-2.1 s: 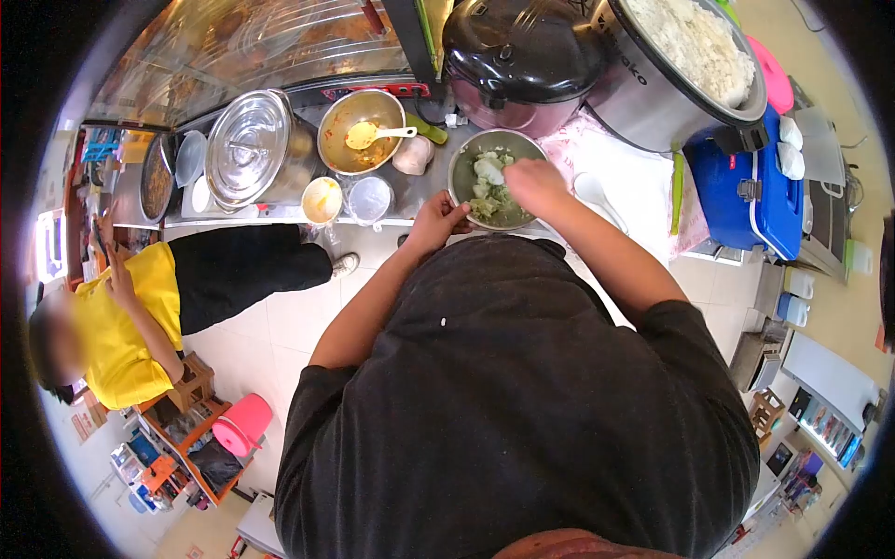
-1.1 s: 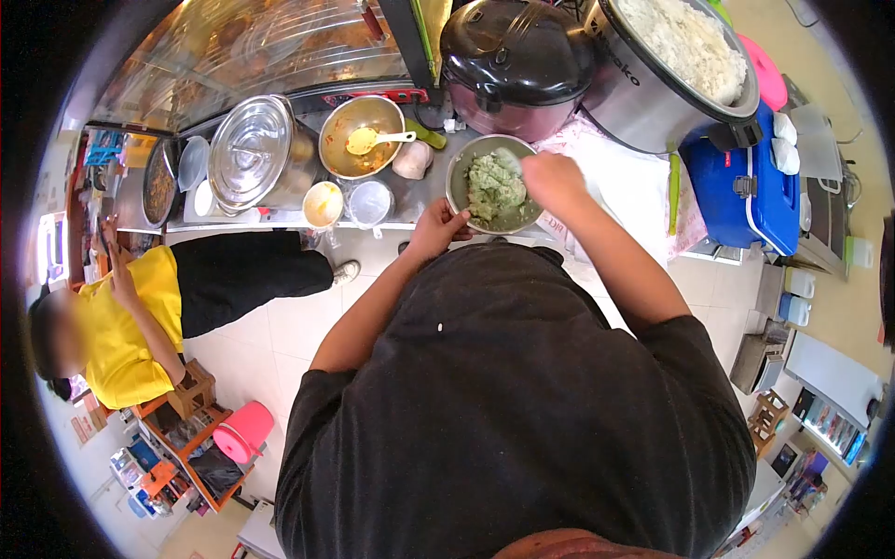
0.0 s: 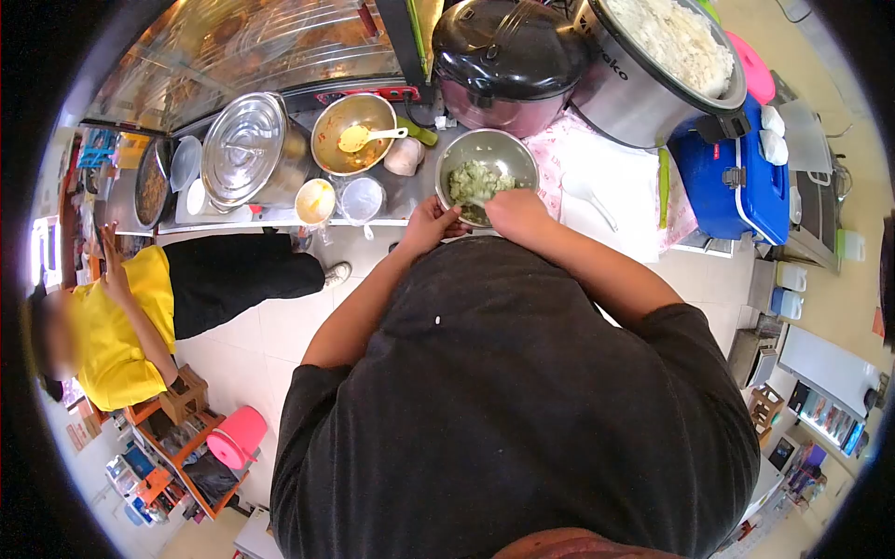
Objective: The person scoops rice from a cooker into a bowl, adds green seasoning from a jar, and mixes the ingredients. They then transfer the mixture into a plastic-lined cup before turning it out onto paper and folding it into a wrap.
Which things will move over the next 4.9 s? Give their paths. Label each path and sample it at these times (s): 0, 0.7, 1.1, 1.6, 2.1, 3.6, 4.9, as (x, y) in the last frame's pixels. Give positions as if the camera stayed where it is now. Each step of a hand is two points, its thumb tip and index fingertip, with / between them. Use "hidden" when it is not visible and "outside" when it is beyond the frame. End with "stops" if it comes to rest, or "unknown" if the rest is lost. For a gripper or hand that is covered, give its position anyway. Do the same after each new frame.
white plastic rice paddle with green specks: (480, 204) (479, 196) (503, 177) (490, 172) (489, 152) (477, 172) (488, 184)
plastic-lined white cup: (361, 198) (361, 198) (361, 198) (361, 198) (362, 197) (384, 201) (392, 205)
green seasoned rice: (477, 183) (477, 183) (477, 183) (477, 183) (477, 183) (477, 183) (399, 205)
left hand: (457, 206)/(453, 211) (456, 207)/(455, 207) (455, 205)/(453, 207) (439, 202)/(436, 211) (355, 206)/(351, 212) (352, 196)/(381, 182) (360, 206)/(387, 189)
right hand: (498, 214)/(502, 214) (501, 207)/(501, 208) (514, 191)/(517, 192) (515, 182)/(517, 182) (508, 158)/(511, 160) (484, 173)/(473, 174) (505, 182)/(507, 183)

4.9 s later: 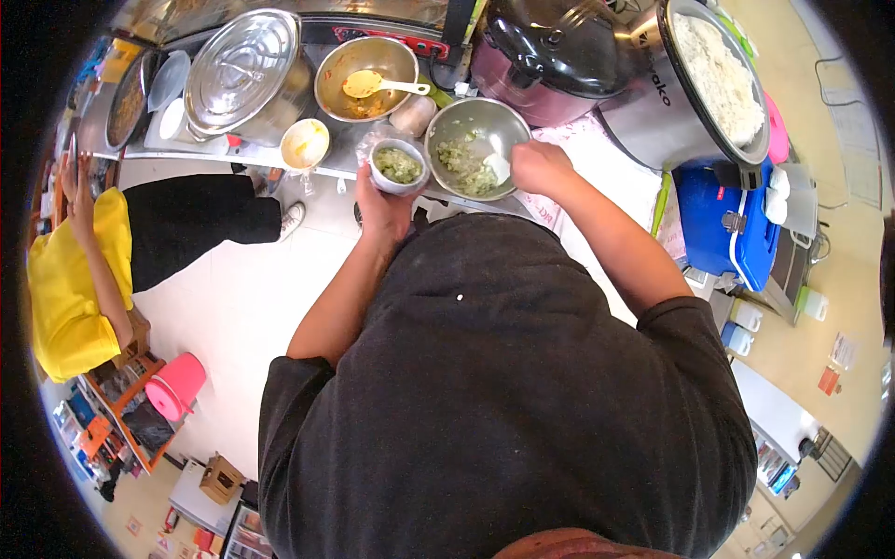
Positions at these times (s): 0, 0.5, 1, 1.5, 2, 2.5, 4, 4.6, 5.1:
white plastic rice paddle with green specks: (502, 166) (482, 184) (483, 167) (484, 146) (486, 121) (508, 118) (472, 158) (498, 91) (419, 126)
plastic-lined white cup: (399, 166) (413, 164) (421, 156) (407, 156) (431, 125) (458, 132) (381, 164) (409, 127) (406, 115)
green seasoned rice: (399, 166) (412, 164) (434, 152) (427, 138) (432, 123) (450, 132) (383, 163) (407, 127) (414, 116)
left hand: (362, 160)/(393, 146) (378, 149)/(412, 139) (384, 139)/(413, 126) (374, 137)/(404, 122) (393, 106)/(425, 90) (425, 110)/(459, 99) (347, 162)/(371, 143) (364, 114)/(400, 85) (366, 97)/(409, 84)
right hand: (521, 169)/(522, 170) (503, 189)/(493, 187) (514, 154)/(512, 151) (502, 169)/(501, 169) (512, 149)/(492, 111) (546, 158)/(528, 119) (494, 163)/(480, 154) (538, 138)/(525, 104) (447, 160)/(424, 125)

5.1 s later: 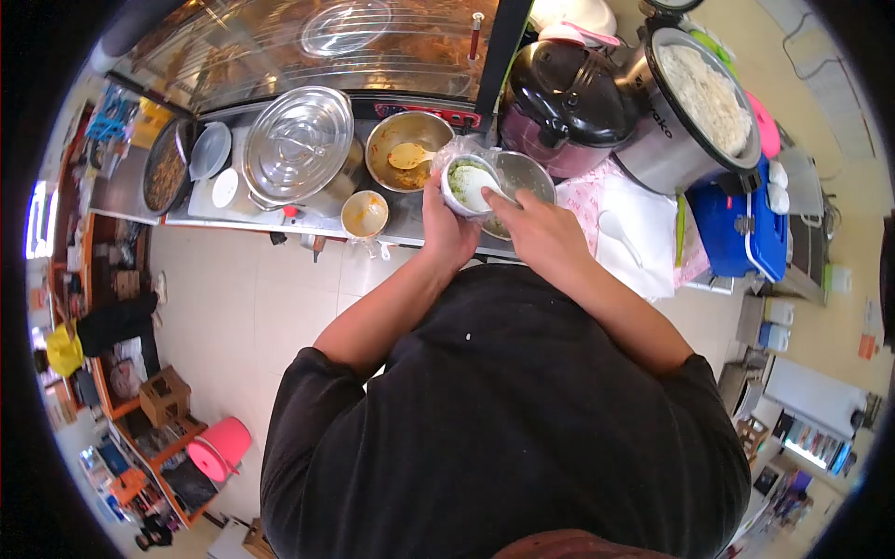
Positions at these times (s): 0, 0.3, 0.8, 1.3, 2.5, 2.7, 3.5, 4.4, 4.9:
white plastic rice paddle with green specks: (487, 193) (478, 176) (454, 197) (516, 191) (515, 194) (509, 210) (506, 189) (504, 222) (519, 192)
plastic-lined white cup: (470, 184) (463, 186) (447, 196) (438, 201) (455, 215) stops
green seasoned rice: (461, 183) (463, 186) (446, 198) (439, 200) (457, 213) (452, 212) (449, 210) (452, 212) (456, 214)
left hand: (434, 171)/(468, 158) (428, 166)/(462, 154) (418, 173)/(454, 166) (406, 182)/(437, 171) (428, 201)/(451, 192) (424, 201)/(446, 191) (420, 198)/(442, 188) (422, 201)/(443, 191) (425, 202)/(449, 194)
right hand: (513, 219)/(491, 192) (496, 201)/(483, 180) (472, 217)/(458, 203) (531, 201)/(522, 191) (529, 204)/(521, 195) (533, 218)/(515, 207) (529, 198)/(512, 185) (519, 224)/(521, 225) (533, 198)/(533, 198)

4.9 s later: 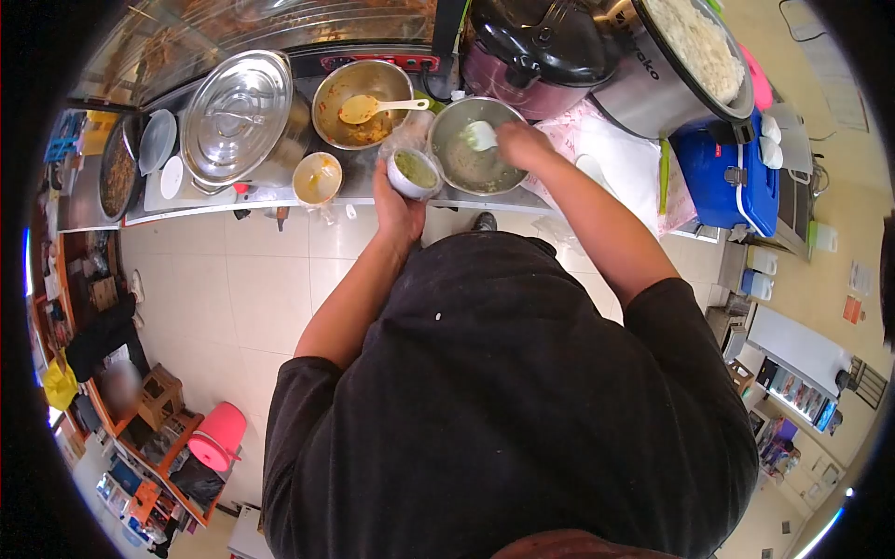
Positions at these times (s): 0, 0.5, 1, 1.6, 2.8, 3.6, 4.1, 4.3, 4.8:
white plastic rice paddle with green specks: (487, 137) (471, 153) (478, 93) (433, 154) (485, 142) stops
plastic-lined white cup: (413, 172) (393, 173) (406, 126) (394, 137) (344, 162) (629, 222) (658, 200) (659, 197) (626, 186)
green seasoned rice: (415, 168) (395, 171) (409, 126) (396, 136) (353, 158) (624, 220) (651, 197) (646, 194) hidden
clean white rice paddle: (593, 172) (593, 172) (593, 172) (593, 172) (593, 172) (593, 172) (594, 186) (546, 160) (532, 165)
left hand: (379, 158)/(407, 146) (356, 163)/(382, 147) (354, 112)/(399, 78) (353, 119)/(403, 99) (300, 149)/(342, 123) (595, 193)/(597, 178) (588, 190)/(598, 188) (580, 202)/(591, 186) (598, 224)/(601, 197)
right hand: (502, 143)/(503, 143) (496, 163)/(476, 147) (520, 138)/(506, 77) (448, 179)/(437, 170) (483, 169)/(496, 141) (664, 233)/(643, 204) (680, 205)/(667, 189) (675, 196)/(665, 184) (620, 202)/(635, 171)

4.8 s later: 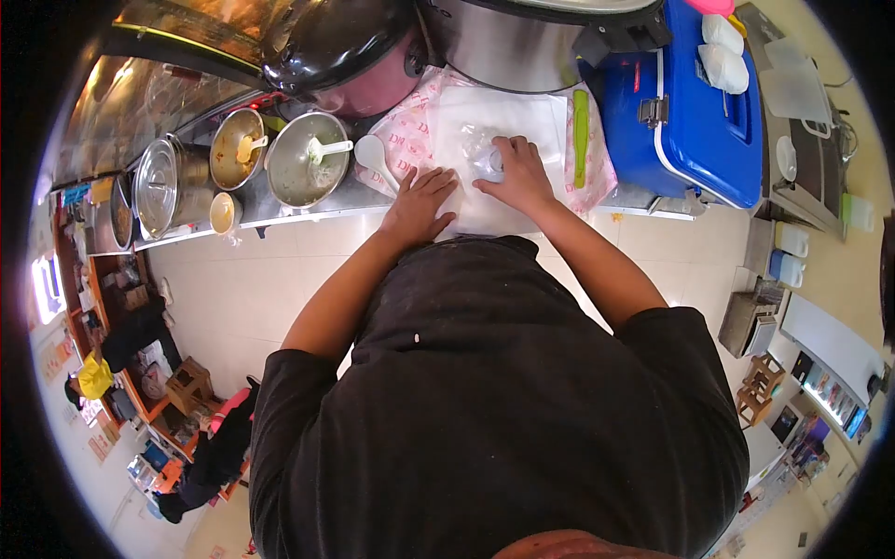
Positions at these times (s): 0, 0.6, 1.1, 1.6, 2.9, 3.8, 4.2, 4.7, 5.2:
plastic-lined white cup: (488, 161) (483, 140) (288, 212) (262, 198) stops
white wrapping paper sheet: (498, 159) (498, 159) (498, 159) (494, 166) (506, 160) (498, 166) (499, 186) (494, 171) (516, 164)
left hand: (451, 215)/(454, 181) (461, 210)/(422, 129) (291, 236)/(255, 204) (273, 224)/(231, 199) (494, 211)/(489, 201) (448, 190)/(452, 185) (443, 185)/(441, 203) (442, 182)/(436, 197) (490, 224)/(501, 190)
right hand: (483, 182)/(496, 140) (506, 118)/(474, 120) (443, 218)/(451, 193) (520, 232)/(519, 219) (533, 205)/(532, 202) (556, 197)/(560, 195) (563, 200)/(568, 212) (547, 183)/(556, 192) (533, 152)/(529, 120)

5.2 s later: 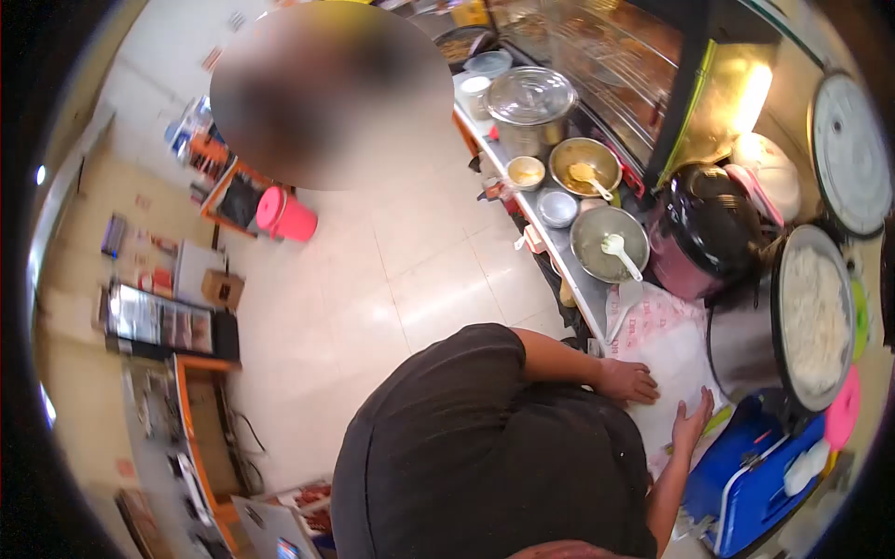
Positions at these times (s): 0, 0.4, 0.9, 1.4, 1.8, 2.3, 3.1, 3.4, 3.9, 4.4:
white wrapping paper sheet: (668, 398) (670, 379) (678, 396) (671, 409) (651, 407) (642, 402) (647, 394) (650, 397) (643, 399) (657, 406)
left hand: (624, 408)/(653, 402) (625, 407)/(654, 398) (648, 415)/(684, 402) (643, 405)/(654, 396) (625, 399)/(655, 397) (627, 389)/(641, 383) (646, 377)/(657, 375) (647, 381)/(654, 377) (621, 387)/(640, 384) (646, 400)/(664, 393)
right hand: (684, 405)/(705, 389) (686, 400)/(694, 395) (655, 432)/(657, 426) (664, 432)/(667, 429) (660, 444)/(663, 441) (640, 423)/(656, 414) (657, 405)/(662, 394) (658, 412)/(661, 406) (639, 425)/(652, 413) (642, 423)/(668, 411)

